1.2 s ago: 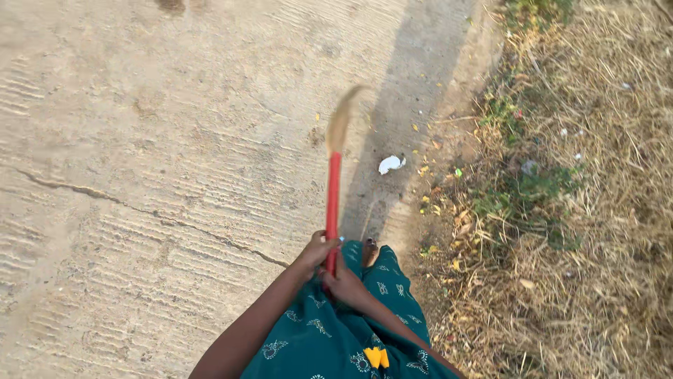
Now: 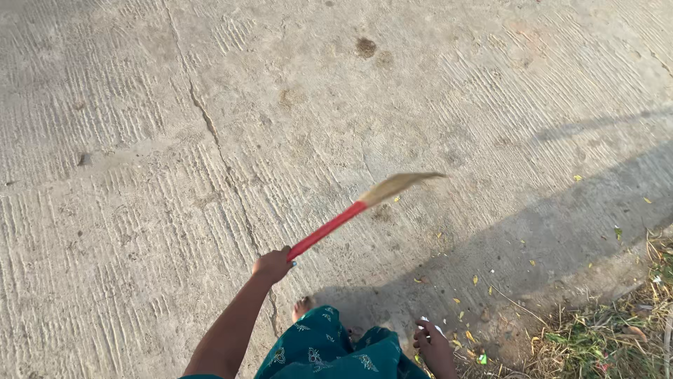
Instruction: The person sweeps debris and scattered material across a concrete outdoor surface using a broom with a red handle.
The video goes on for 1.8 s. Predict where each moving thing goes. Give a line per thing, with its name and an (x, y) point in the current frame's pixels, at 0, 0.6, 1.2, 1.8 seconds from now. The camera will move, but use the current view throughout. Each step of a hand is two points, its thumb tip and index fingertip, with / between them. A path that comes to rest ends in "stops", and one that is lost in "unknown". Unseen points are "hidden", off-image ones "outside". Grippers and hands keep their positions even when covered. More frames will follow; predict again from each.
grass broom with red handle: (355, 208) (405, 355) (362, 168) (484, 239)
left hand: (295, 264)/(288, 255) (347, 299)/(356, 299) (337, 209)/(331, 203) (391, 226)/(401, 218)
right hand: (416, 327)/(414, 316) (453, 360)/(451, 351) (465, 332)/(464, 325) (492, 318)/(491, 311)

